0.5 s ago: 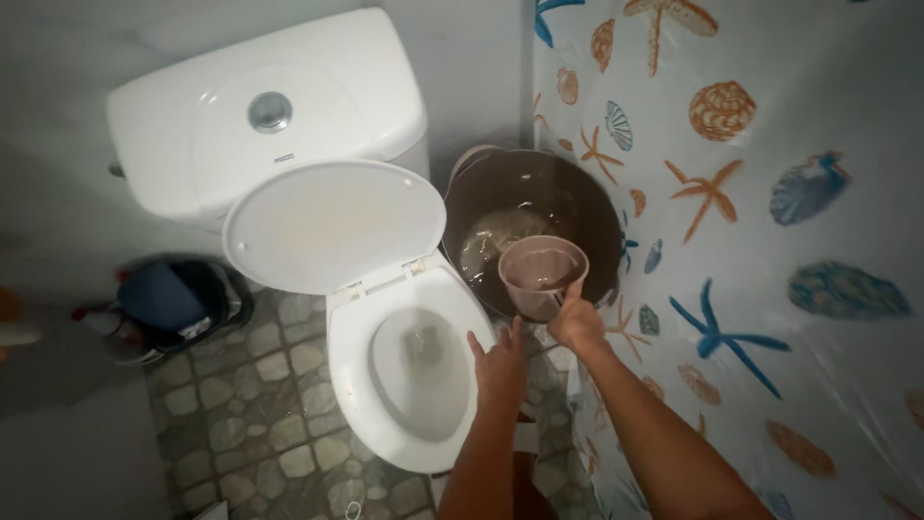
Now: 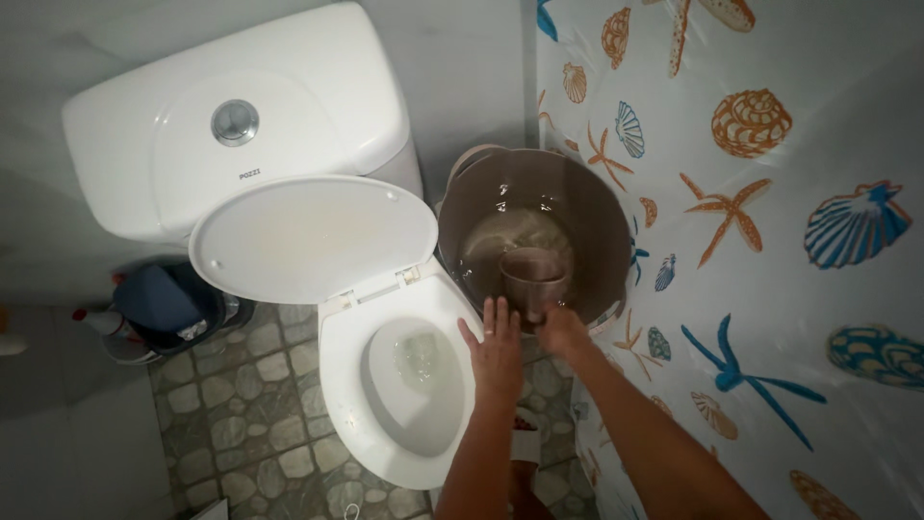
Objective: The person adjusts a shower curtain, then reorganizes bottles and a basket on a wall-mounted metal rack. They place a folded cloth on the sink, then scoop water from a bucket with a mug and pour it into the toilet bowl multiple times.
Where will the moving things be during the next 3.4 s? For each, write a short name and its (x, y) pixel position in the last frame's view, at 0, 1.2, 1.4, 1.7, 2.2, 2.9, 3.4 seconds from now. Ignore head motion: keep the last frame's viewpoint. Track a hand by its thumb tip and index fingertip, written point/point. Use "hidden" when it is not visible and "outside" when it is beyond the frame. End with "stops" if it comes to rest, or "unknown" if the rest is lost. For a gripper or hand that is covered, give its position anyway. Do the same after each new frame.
pinkish-brown plastic water dipper mug: (533, 277) (482, 301) stops
left hand: (503, 360)/(512, 311) (396, 433)/(386, 406) (361, 472)/(353, 439) (301, 504)/(281, 456) outside/(179, 478) outside (36, 452)/outside
right hand: (543, 328)/(545, 308) (453, 421)/(442, 376) (417, 450)/(396, 420) (351, 481)/(340, 447) (237, 519)/(203, 503) (40, 451)/outside (60, 484)/(18, 416)

